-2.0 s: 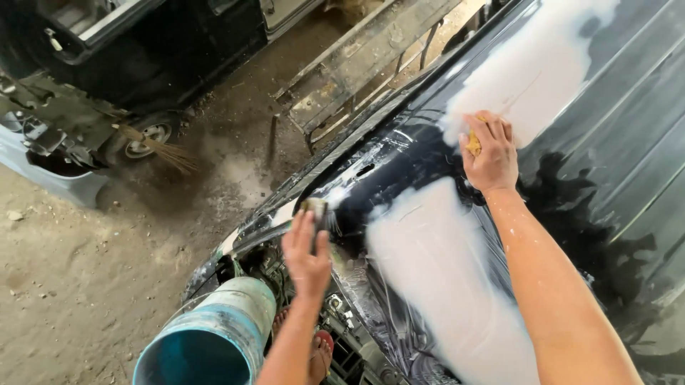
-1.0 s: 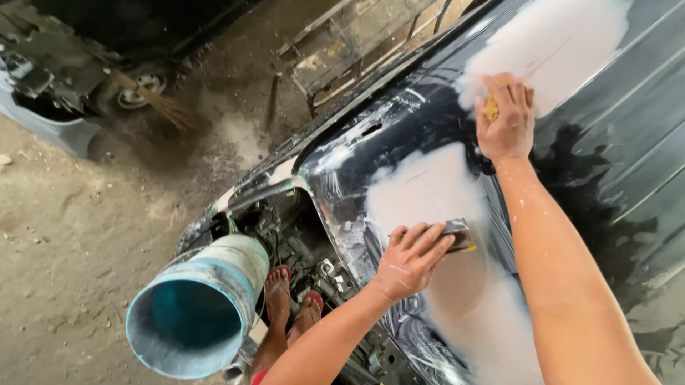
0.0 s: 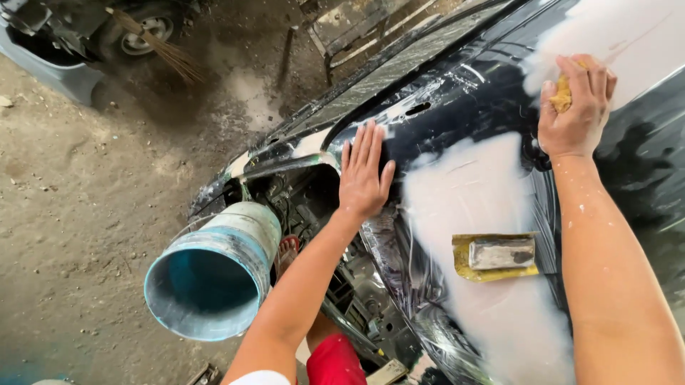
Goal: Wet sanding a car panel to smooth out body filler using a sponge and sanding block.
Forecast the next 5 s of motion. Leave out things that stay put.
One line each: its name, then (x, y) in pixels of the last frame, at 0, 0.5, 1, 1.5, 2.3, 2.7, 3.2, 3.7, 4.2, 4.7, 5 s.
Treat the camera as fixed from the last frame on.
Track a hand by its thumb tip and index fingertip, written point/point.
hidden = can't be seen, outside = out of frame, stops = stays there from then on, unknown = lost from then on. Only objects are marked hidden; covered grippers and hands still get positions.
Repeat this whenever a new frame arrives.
yellow sponge: (562, 94) (563, 95) (558, 96) (563, 93) (382, 150) (303, 175) (241, 286) stops
yellow-backed sandpaper sheet: (493, 258) (493, 258) (493, 258) (493, 258) (493, 258) (493, 258) (493, 258) (493, 258) (485, 268) (480, 279) (479, 275)
worn dark-stained sanding block: (501, 253) (501, 253) (501, 253) (501, 253) (501, 253) (501, 253) (501, 253) (482, 234) (536, 363) outside outside
left hand: (392, 162)/(380, 128) (400, 167)/(393, 130) (405, 127)/(405, 110) (398, 144)/(392, 111) (355, 185)/(324, 153) (372, 188)/(366, 171) (420, 230)/(413, 201) (455, 230)/(458, 206) (451, 218)/(446, 230) (449, 226)/(441, 240) (446, 224)/(440, 237)

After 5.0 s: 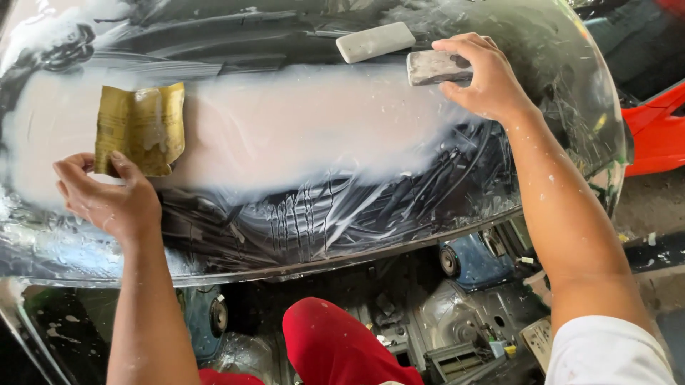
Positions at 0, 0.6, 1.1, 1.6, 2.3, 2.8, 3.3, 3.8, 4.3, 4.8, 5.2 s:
yellow-backed sandpaper sheet: (140, 129) (121, 136) (115, 171) (78, 162) (61, 141) (47, 161) (66, 169) (84, 163) (69, 173) (50, 193) outside
worn dark-stained sanding block: (439, 67) (407, 81) (407, 81) (407, 81) (407, 81) (407, 81) (407, 81) hidden hidden hidden hidden
light gray sanding block: (375, 42) (359, 44) (118, 160) (110, 157) (92, 130) (86, 159) (91, 159) (107, 156) (85, 164) (53, 171) outside
left hand: (111, 162)/(98, 170) (89, 160)/(85, 171) (69, 174)/(87, 168) (98, 169)/(78, 161) (79, 175)/(56, 166) (74, 175)/(57, 166) (74, 177)/(63, 163) (69, 178)/(40, 163) (61, 181)/(58, 163) (46, 179)/(35, 177) outside
right hand: (445, 86)/(434, 47) (378, 57)/(351, 25) (151, 152)/(81, 149) (151, 154)/(91, 156) (114, 104)/(109, 93) (131, 148)/(58, 138) (136, 153)/(40, 131) (111, 146)/(116, 134) (91, 160)/(92, 142) (78, 182)/(50, 171) (117, 259)/(41, 244)

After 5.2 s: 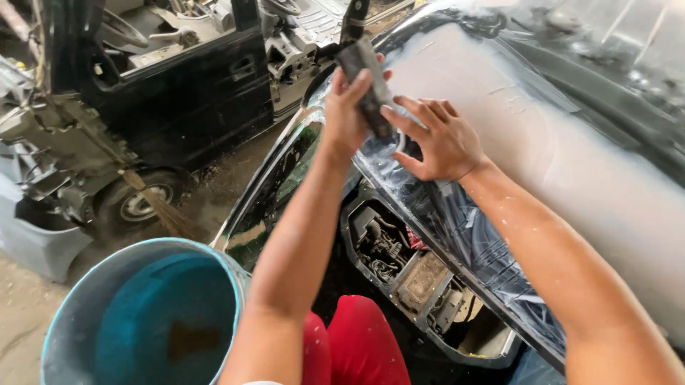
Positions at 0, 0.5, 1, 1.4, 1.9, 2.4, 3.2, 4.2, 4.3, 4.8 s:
yellow sponge: (193, 340) (193, 340) (193, 340) (193, 340) (186, 340) (194, 345) (398, 51) (429, 40) stops
yellow-backed sandpaper sheet: (366, 86) (94, 218) (109, 257) (105, 258) (106, 258) (104, 261) (112, 253) (343, 82) (344, 65) (350, 78)
light gray sanding block: (368, 86) (95, 209) (110, 249) (106, 251) (107, 250) (107, 252) (117, 244) hidden hidden hidden
left hand: (372, 77)/(367, 52) (106, 235)/(84, 230) (120, 267)/(100, 260) (119, 271)/(99, 260) (121, 270)/(98, 258) (120, 272)/(96, 260) (122, 264)/(104, 249) (348, 94)/(340, 75) (351, 77)/(343, 60) (356, 88)/(349, 73)
right hand: (389, 154)/(385, 109) (399, 138)/(391, 112) (357, 118)/(354, 88) (140, 349)/(137, 340) (160, 360)/(175, 339) (202, 353)/(198, 346) (378, 50)/(373, 43) (418, 23)/(409, 17) (420, 29)/(411, 22) (419, 22)/(410, 16)

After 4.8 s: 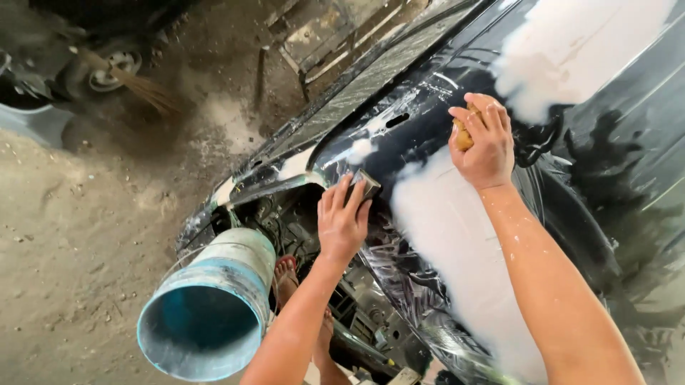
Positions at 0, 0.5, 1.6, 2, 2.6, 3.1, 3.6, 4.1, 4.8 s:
yellow-backed sandpaper sheet: (365, 186) (375, 148) (346, 192) (346, 185) (358, 156) (370, 135) (344, 148) (379, 125) (397, 111)
left hand: (369, 199)/(365, 182) (377, 165)/(374, 144) (350, 207)/(347, 189) (352, 199)/(348, 181) (357, 172)/(359, 148) (364, 141)/(375, 121) (333, 152)/(346, 135) (377, 131)/(388, 114) (393, 119)/(402, 104)

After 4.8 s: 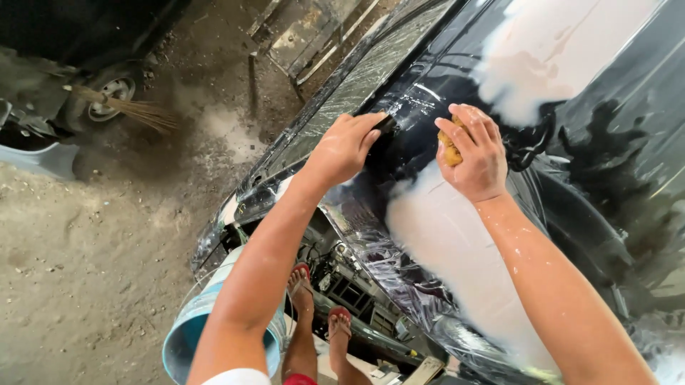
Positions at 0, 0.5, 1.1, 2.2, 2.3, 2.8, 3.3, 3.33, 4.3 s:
yellow-backed sandpaper sheet: (381, 125) (364, 146) (344, 163) (357, 157) (358, 164) (349, 146) (357, 138) (356, 142) (373, 123)
left hand: (377, 134)/(386, 116) (359, 154)/(365, 137) (338, 171)/(347, 150) (353, 172)/(361, 150) (351, 178)/(360, 155) (355, 161)/(350, 132) (355, 156)/(363, 134) (357, 152)/(365, 131) (371, 133)/(376, 110)

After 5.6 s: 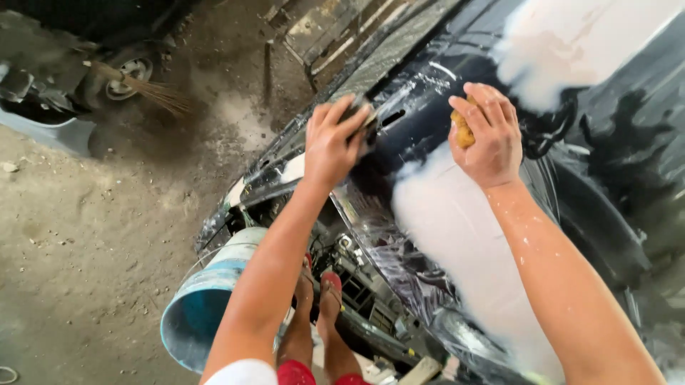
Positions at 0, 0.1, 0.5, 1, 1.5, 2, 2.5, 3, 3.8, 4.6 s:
yellow-backed sandpaper sheet: (363, 118) (346, 141) (360, 134) (371, 138) (374, 135) (388, 133) (368, 188) (365, 187) (380, 150) (383, 144)
left hand: (364, 132)/(368, 111) (351, 155)/(352, 136) (365, 148)/(366, 126) (378, 151)/(370, 129) (386, 148)/(378, 130) (401, 146)/(388, 129) (375, 201)/(375, 134) (368, 201)/(372, 136) (381, 162)/(386, 137) (389, 157)/(390, 131)

